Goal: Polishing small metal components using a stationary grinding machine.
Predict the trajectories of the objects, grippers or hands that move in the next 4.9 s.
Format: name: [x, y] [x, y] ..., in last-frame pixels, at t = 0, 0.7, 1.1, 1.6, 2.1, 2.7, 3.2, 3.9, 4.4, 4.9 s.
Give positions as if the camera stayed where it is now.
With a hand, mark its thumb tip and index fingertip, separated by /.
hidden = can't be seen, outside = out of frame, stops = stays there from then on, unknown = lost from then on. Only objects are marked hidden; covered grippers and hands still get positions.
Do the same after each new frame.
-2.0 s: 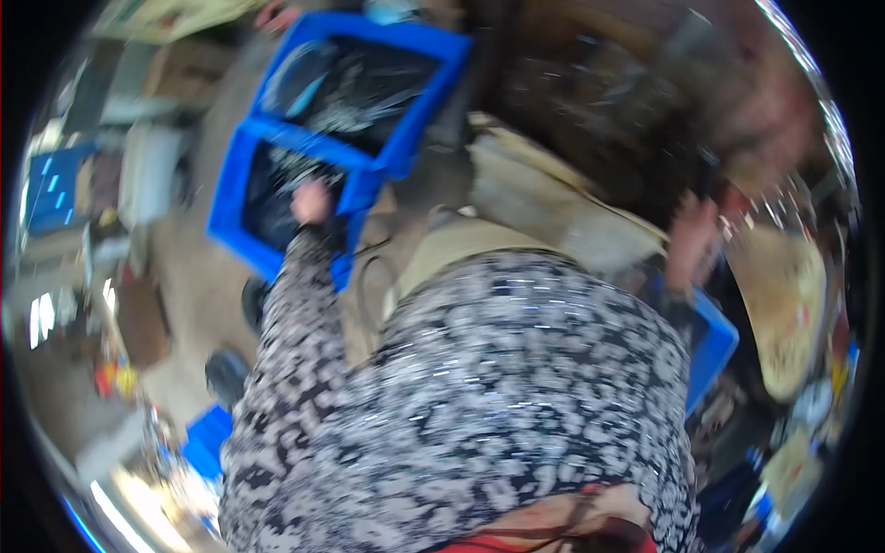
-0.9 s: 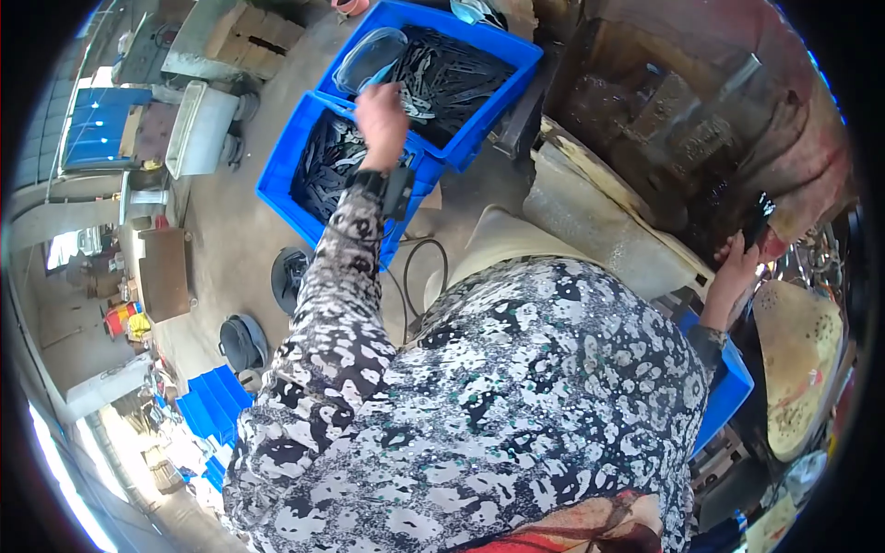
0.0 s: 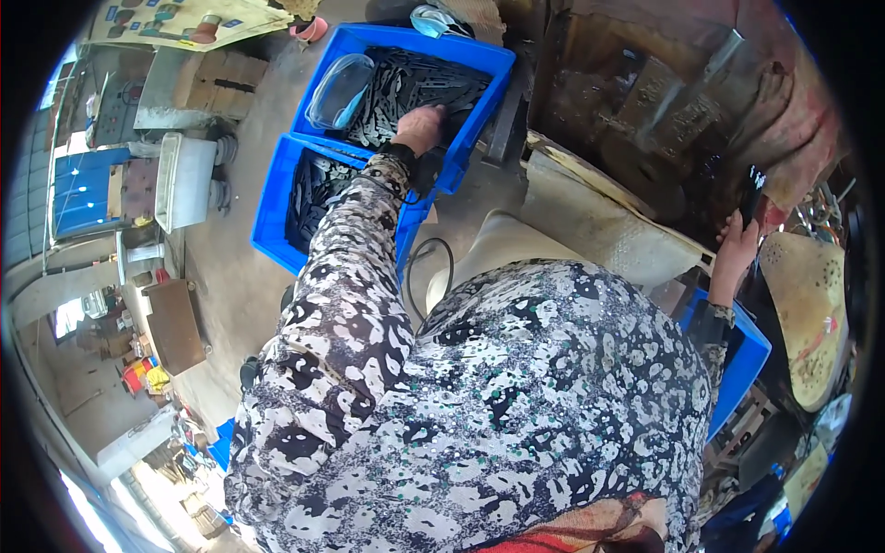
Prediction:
bundle of dark metal strips: [751, 196] [756, 195] [753, 191] [750, 188] [746, 185] [748, 181] [745, 185] [721, 180] [720, 179] [713, 185]
flat dark metal strip: hidden hidden hidden hidden hidden hidden [407, 57] outside hidden hidden
left hand: [437, 123]/[441, 118] [427, 108]/[422, 111] [410, 114]/[405, 105] [396, 123]/[395, 110] [384, 125]/[381, 106] [412, 139]/[412, 139] [405, 88]/[413, 88] outside/[699, 1] [741, 3]/outside [740, 1]/outside
right hand: [736, 211]/[735, 213] [741, 212]/[739, 215] [740, 209]/[737, 212] [737, 205]/[735, 209] [736, 203]/[734, 207] [736, 200]/[736, 200] [735, 202]/[733, 205] [716, 203]/[723, 205] [715, 205]/[723, 206] [708, 214]/[718, 215]

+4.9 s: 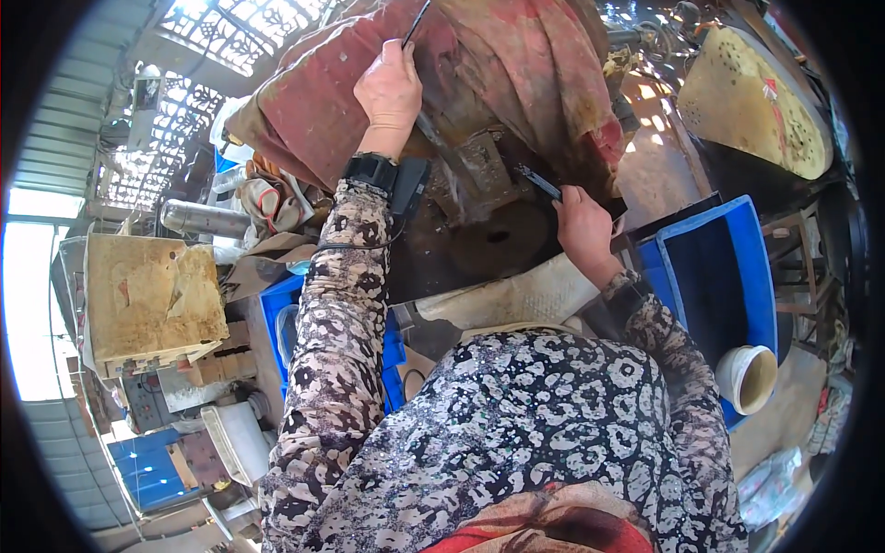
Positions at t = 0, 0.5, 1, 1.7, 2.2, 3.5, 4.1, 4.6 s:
bundle of dark metal strips: [541, 182] [536, 189] [533, 195] [533, 194] [531, 174] [531, 154] [535, 162] [535, 165]
flat dark metal strip: [415, 24] [405, 30] [393, 40] [391, 51] hidden [542, 284] [429, 207] [452, 201]
hinged metal grinding fixture with lever: [465, 177] [460, 182] [459, 188] [460, 190] [459, 182] [479, 225] [486, 227] [486, 227]
left hand: [411, 47]/[402, 48] [404, 53]/[394, 55] [397, 61]/[388, 65] [396, 66]/[387, 68] [403, 62]/[393, 72] [515, 274]/[522, 259] [431, 235]/[435, 223] [438, 226]/[440, 229]
right hand: [557, 205]/[564, 195] [554, 211]/[562, 204] [552, 216]/[559, 205] [550, 216]/[558, 209] [547, 197]/[554, 187] [538, 172]/[551, 166] [545, 181]/[556, 175] [548, 185]/[560, 182]

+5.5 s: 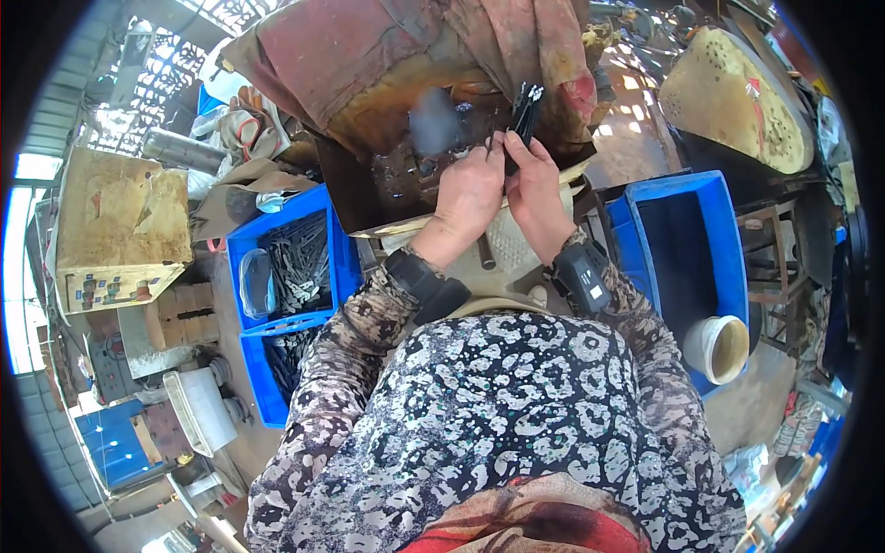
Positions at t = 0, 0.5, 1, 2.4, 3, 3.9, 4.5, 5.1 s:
bundle of dark metal strips: [523, 122] [555, 130] [575, 134] [587, 158] [611, 170] [637, 218] [628, 204] [624, 227]
flat dark metal strip: [489, 144] [398, 117] [436, 138] [442, 155] hidden hidden hidden hidden
hinged metal grinding fixture with lever: [456, 173] [456, 173] [456, 173] [456, 173] [471, 172] [436, 125] [450, 151] [450, 151]
left hand: [493, 169]/[495, 139] [401, 149]/[400, 125] [413, 153]/[423, 143] [405, 173]/[425, 154] [477, 244]/[493, 235] [377, 52]/[361, 52] [389, 67]/[382, 67] [619, 229]/[627, 229]
right hand: [515, 136]/[511, 134] [549, 150]/[544, 150] [568, 161]/[562, 155] [584, 180]/[577, 175] [608, 190]/[602, 186] [630, 233]/[624, 230] [621, 221]/[615, 217] [613, 247]/[608, 239]

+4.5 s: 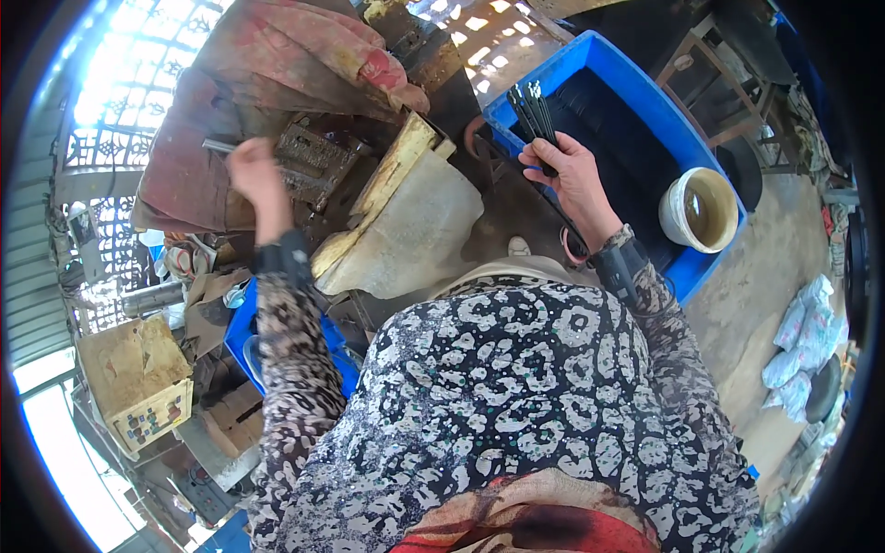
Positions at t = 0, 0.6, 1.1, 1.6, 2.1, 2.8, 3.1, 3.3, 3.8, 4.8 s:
bundle of dark metal strips: [535, 120] [544, 144] [561, 154] [548, 157] [604, 209] [586, 194] [572, 188] [583, 190] [685, 241] [661, 242]
left hand: [265, 140]/[261, 143] [539, 149]/[549, 144] [548, 158]/[562, 151] [554, 155]/[561, 156] [527, 176]/[537, 180] [532, 190]/[542, 192] [557, 203]/[577, 189] [558, 201]/[574, 189] [378, 126]/[378, 112] [384, 126]/[372, 110]
right hand: [537, 141]/[531, 141] [544, 170]/[537, 165] [562, 178]/[552, 175] [543, 187]/[540, 189] [608, 226]/[612, 229] [598, 209]/[595, 215] [579, 215]/[576, 211] [592, 217]/[590, 220] [691, 253]/[690, 256] [657, 253]/[651, 266]

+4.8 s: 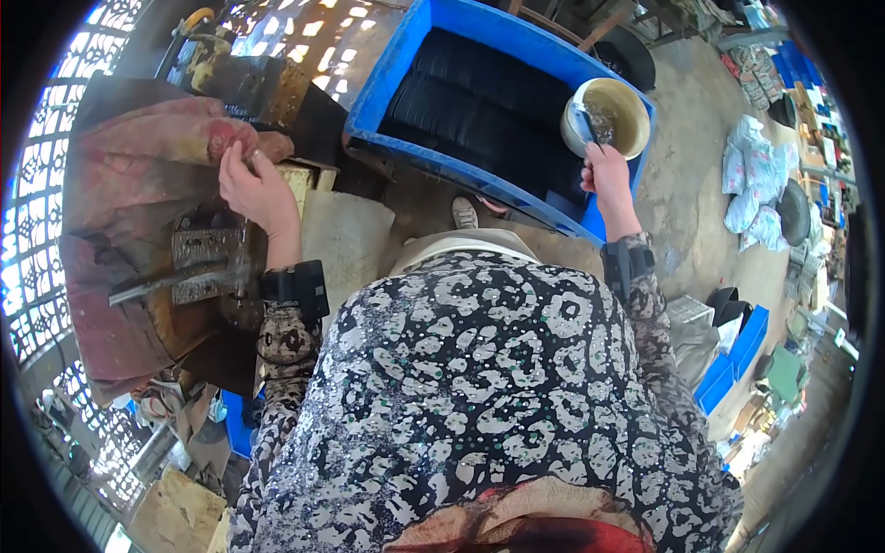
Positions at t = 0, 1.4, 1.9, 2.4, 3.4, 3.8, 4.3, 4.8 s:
bundle of dark metal strips: [586, 131] [501, 129] hidden hidden hidden hidden hidden hidden
left hand: [258, 153]/[240, 144] [299, 137]/[275, 124] [286, 143]/[261, 134] [274, 150]/[251, 142] [260, 325]/[260, 312] [218, 284]/[232, 236] [222, 250]/[243, 198] [238, 288]/[248, 241]
right hand: [587, 143]/[588, 159] [491, 116]/[510, 133] [492, 113]/[502, 125] [480, 144]/[499, 128] [431, 69]/[435, 80] [360, 23]/[361, 32] [282, 93]/[283, 85] [280, 110]/[274, 116]

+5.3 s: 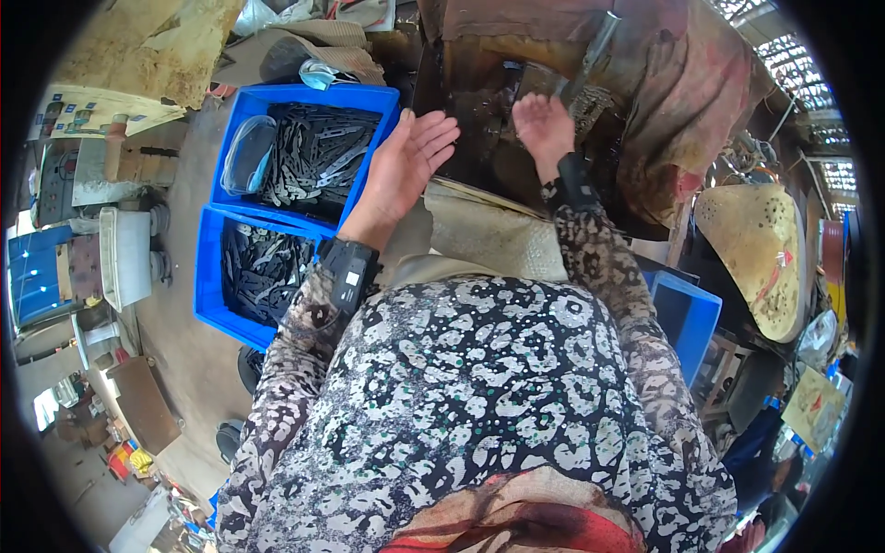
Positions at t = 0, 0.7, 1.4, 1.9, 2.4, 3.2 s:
hinged metal grinding fixture with lever: [564, 101] [564, 101] [531, 108] [545, 106] stops
left hand: [405, 112]/[443, 117] [526, 149]/[522, 127] [505, 149]/[527, 131] [494, 157]/[496, 155] [471, 181]/[472, 168] [467, 172]/[479, 161]
right hand: [553, 97]/[543, 100] [558, 114]/[559, 109] [562, 58]/[580, 47] [522, 143]/[522, 136] [512, 151]/[517, 157] [602, 17]/[636, 33]

